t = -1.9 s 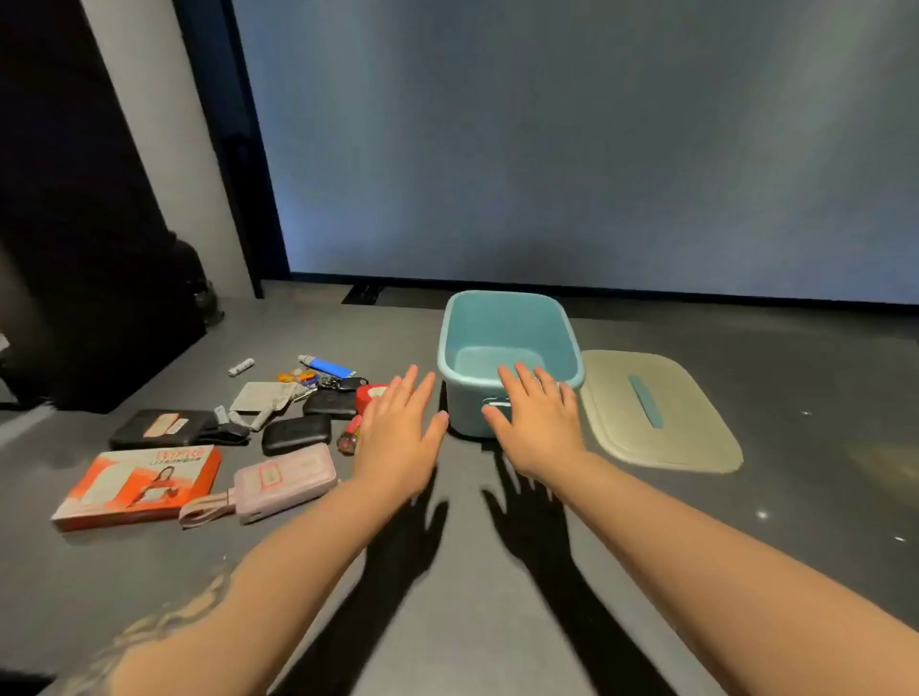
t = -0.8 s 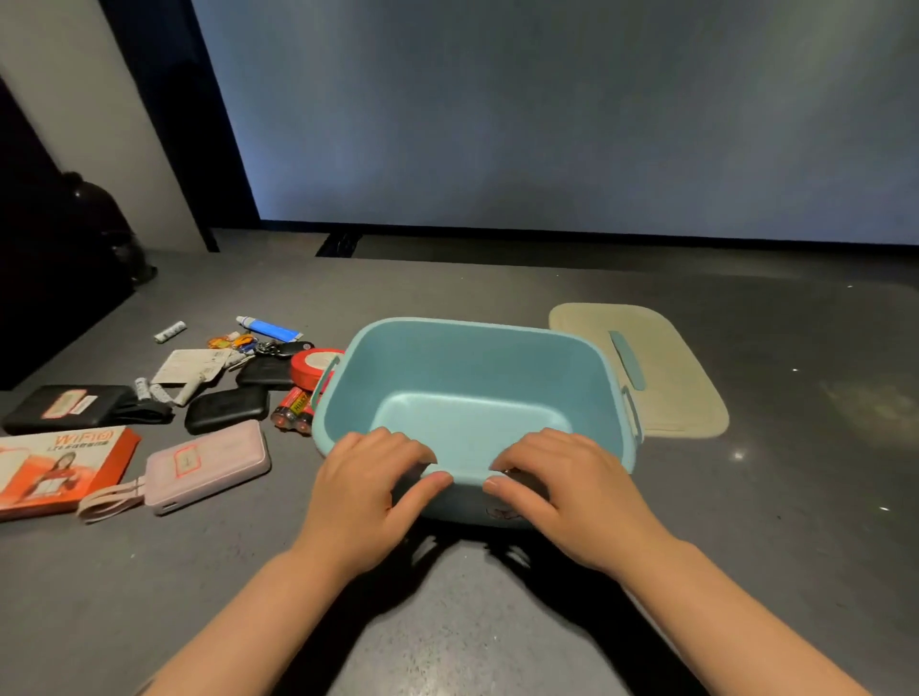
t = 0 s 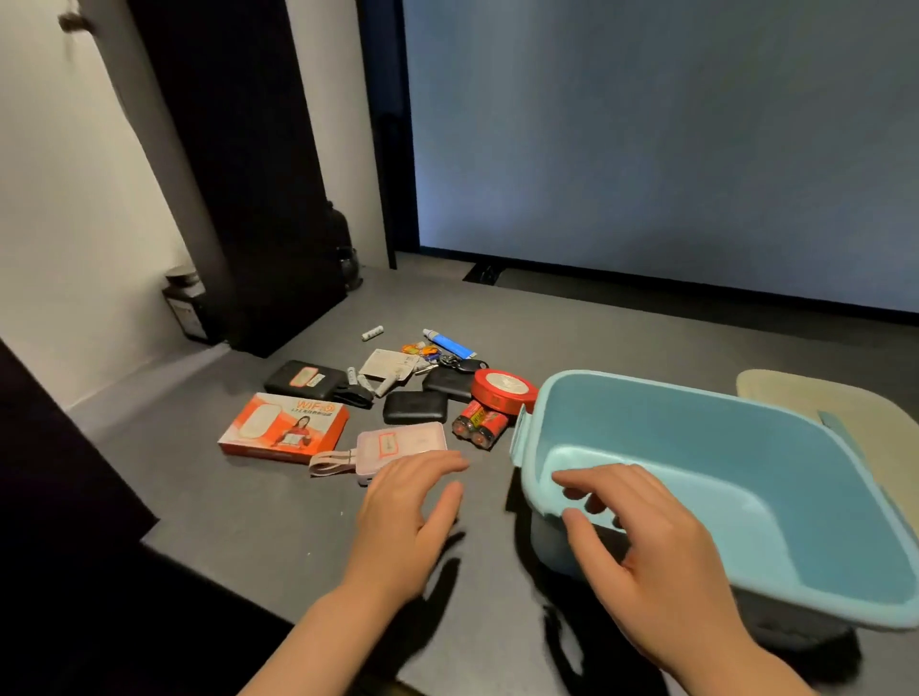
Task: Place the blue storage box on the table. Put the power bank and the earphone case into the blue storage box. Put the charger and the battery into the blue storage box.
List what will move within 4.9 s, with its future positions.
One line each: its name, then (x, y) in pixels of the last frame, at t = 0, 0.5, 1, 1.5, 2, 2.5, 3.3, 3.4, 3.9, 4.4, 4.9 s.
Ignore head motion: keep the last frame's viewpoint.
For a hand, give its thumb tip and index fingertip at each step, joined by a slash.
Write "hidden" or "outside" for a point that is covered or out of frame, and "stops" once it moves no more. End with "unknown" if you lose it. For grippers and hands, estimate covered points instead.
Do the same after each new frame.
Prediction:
pink power bank: (401, 446) (404, 451) (379, 460) (392, 458) (376, 420) (640, 394) (654, 488) (653, 489) (639, 484) stops
black earphone case: (415, 406) (415, 406) (415, 406) (405, 404) (437, 324) (791, 413) (727, 506) (725, 513) stops
left hand: (459, 484)/(472, 464) (389, 481)/(392, 421) (382, 493)/(375, 426) (387, 482)/(382, 429) (377, 446)/(379, 390) (635, 430)/(649, 366) (634, 514)/(645, 467) (633, 518)/(645, 466) (653, 459)/(658, 418) (449, 395)/(448, 370) (307, 378)/(318, 350)
right hand: (568, 515)/(553, 488) (417, 459)/(432, 423) (409, 428)/(413, 407) (405, 419)/(400, 385) (428, 346)/(444, 300) (766, 448)/(785, 377) (707, 501)/(738, 491) (701, 504)/(735, 487) (704, 472)/(732, 448) (472, 400)/(477, 367) (400, 390)/(406, 370)

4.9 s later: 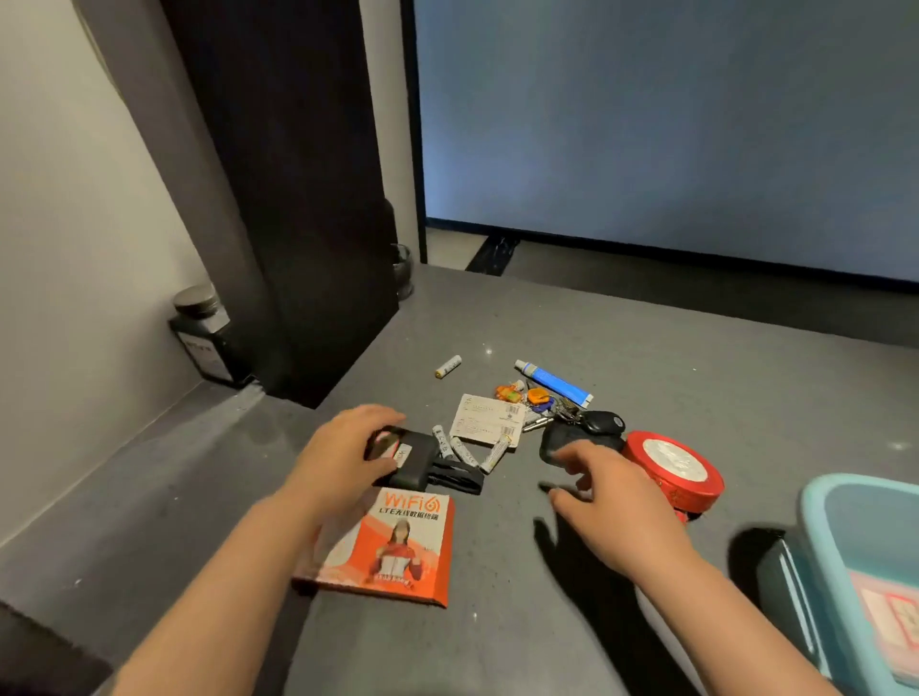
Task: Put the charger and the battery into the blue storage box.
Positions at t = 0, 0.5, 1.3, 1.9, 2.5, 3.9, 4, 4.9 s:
black rounded charger case: (572, 441) (570, 445) (626, 428) outside outside outside stops
black power bank with strap: (395, 455) (401, 462) (457, 397) outside outside outside outside outside
left hand: (398, 460)/(407, 415) (408, 489)/(421, 424) (479, 448)/(474, 360) outside outside outside outside (894, 557)/(887, 505)
right hand: (550, 491)/(548, 453) (569, 469)/(570, 421) (597, 458)/(634, 402) outside outside outside outside outside

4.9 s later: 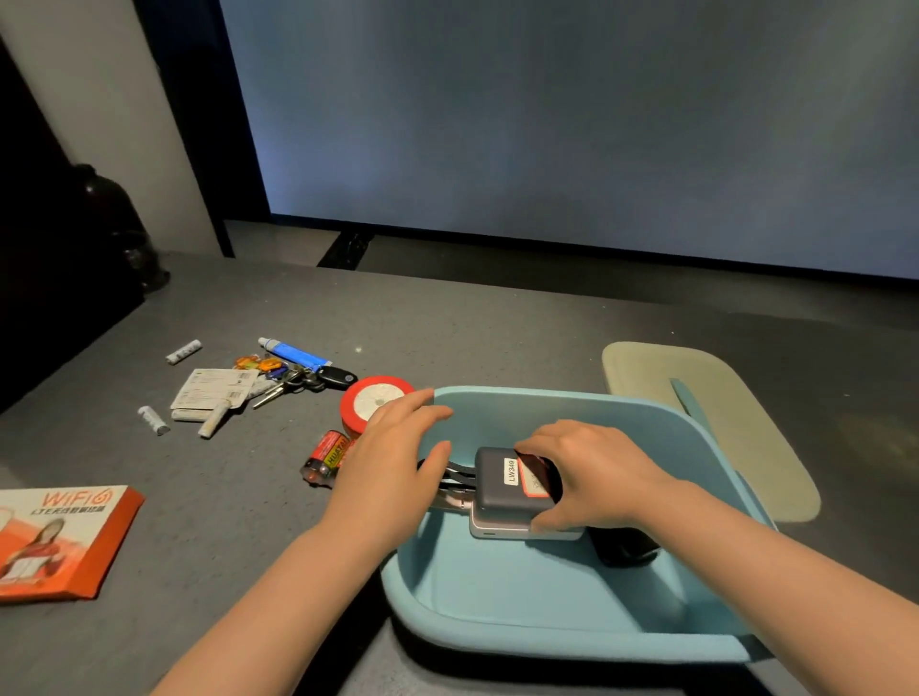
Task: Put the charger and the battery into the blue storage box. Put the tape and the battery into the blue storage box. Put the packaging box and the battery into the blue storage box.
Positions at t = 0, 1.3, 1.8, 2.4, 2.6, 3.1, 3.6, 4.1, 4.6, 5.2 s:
red tape roll: (378, 405) (367, 405) (588, 340) (624, 497) (626, 477) (535, 470) (537, 467) stops
red large battery pack: (327, 458) (332, 461) (367, 365) (524, 559) (511, 576) (469, 577) (456, 575) stops
orange WiFi packaging box: (60, 541) (60, 541) (60, 541) (60, 541) (60, 541) (60, 541) (60, 541) (60, 541) (66, 536) (70, 502)
single white battery: (214, 419) (214, 419) (214, 419) (214, 419) (214, 419) (214, 419) (214, 419) (214, 419) (214, 419) (195, 424)
left hand: (446, 438)/(453, 401) (332, 493)/(353, 433) (391, 422)/(383, 345) (522, 601)/(515, 524) (509, 601)/(497, 541) (460, 556)/(466, 521) (484, 496)/(488, 479) (73, 527)/(66, 485) (44, 589)/(66, 465) (75, 517)/(15, 447)
right hand: (533, 526)/(525, 463) (376, 437)/(351, 372) (565, 409)/(558, 270) (654, 553)/(604, 455) (653, 542)/(609, 428) (544, 526)/(521, 437) (528, 510)/(511, 422) (108, 524)/(107, 460) (198, 441)/(186, 404) (176, 437)/(194, 387)

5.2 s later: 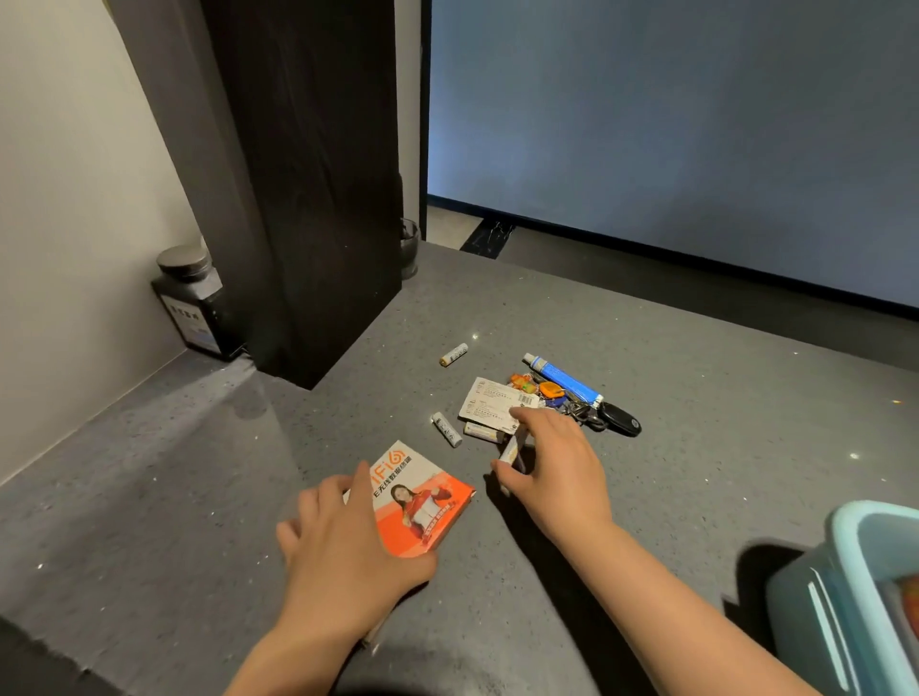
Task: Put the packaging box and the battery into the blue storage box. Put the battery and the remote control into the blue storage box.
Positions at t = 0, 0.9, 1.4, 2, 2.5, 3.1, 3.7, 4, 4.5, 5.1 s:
orange WiFi packaging box: (402, 509) outside outside outside stops
single white battery: (510, 452) outside outside outside outside hidden hidden hidden hidden hidden
white barcode card pack: (497, 403) (497, 403) (497, 403) (497, 403) (497, 403) (497, 403) (483, 404) (496, 413) (546, 433) (539, 468)
pair of white batteries: (462, 431) (462, 431) (462, 431) (462, 431) (462, 431) (462, 431) (463, 431) (469, 434) (501, 435) (479, 442)
left hand: (437, 542)/(371, 445) outside outside outside outside (542, 512)/(555, 484) (475, 448)/(437, 390) (496, 460)/(467, 395) (519, 444)/(508, 424) (455, 483)/(491, 411)
right hand: (494, 463)/(509, 410) outside outside outside outside (633, 515)/(604, 459) (503, 442)/(488, 368) (503, 450)/(505, 373) (540, 477)/(565, 388) (521, 514)/(550, 426)

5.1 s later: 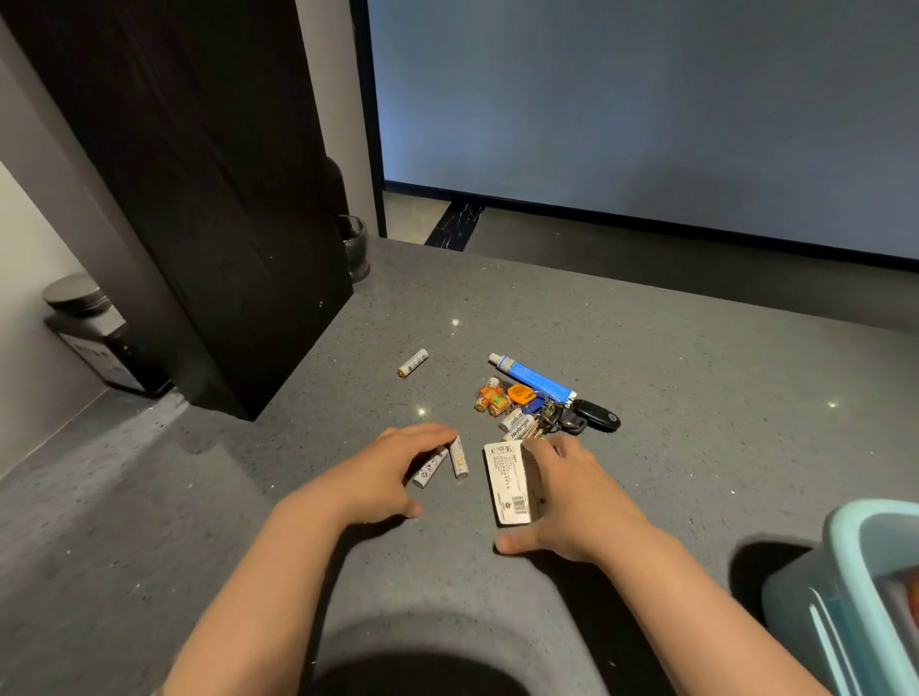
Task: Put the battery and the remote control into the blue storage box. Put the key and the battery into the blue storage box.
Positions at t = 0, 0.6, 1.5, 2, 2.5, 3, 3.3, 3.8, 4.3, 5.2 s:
white barcode card pack: (511, 482) (512, 485) outside outside outside outside outside stops
pair of white batteries: (444, 462) (454, 453) outside outside outside outside hidden hidden hidden hidden
bunch of keys with fob: (549, 412) (549, 412) (549, 412) (549, 412) (549, 412) (549, 412) (549, 412) (549, 412) (542, 413) (591, 434)
left hand: (420, 511)/(454, 425) (478, 490)/(463, 415) outside outside outside/(876, 671) outside/(870, 673) outside (635, 559)/(623, 544) (514, 414)/(517, 392) (527, 434)/(521, 412)
right hand: (492, 542)/(518, 436) (511, 539)/(500, 428) outside outside outside outside outside (705, 580)/(663, 489) (567, 413)/(569, 401) (637, 433)/(630, 429)

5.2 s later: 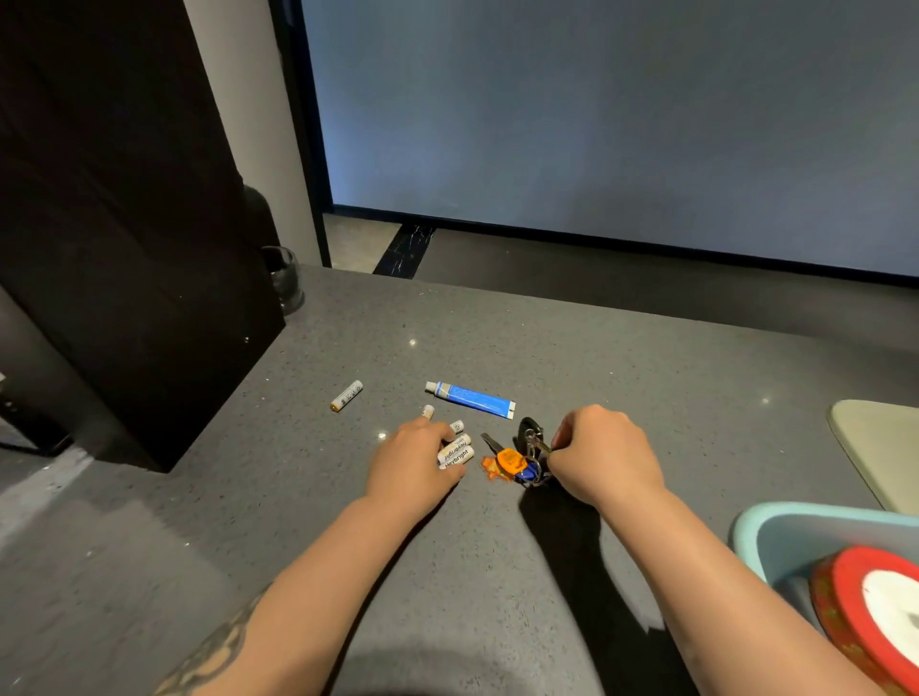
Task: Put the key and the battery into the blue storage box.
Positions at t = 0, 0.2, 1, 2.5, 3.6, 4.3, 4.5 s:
bunch of keys with fob: (521, 458) (519, 465) (518, 465) outside outside outside outside
pair of white batteries: (455, 452) (454, 473) (464, 496) outside hidden hidden hidden
left hand: (463, 461)/(456, 439) (466, 479)/(447, 454) (475, 536)/(489, 472) outside outside (827, 676)/(880, 655) (595, 580)/(617, 555)
right hand: (564, 453)/(559, 449) (554, 462)/(548, 459) (537, 458)/(542, 467) outside outside outside (726, 645)/(727, 634)

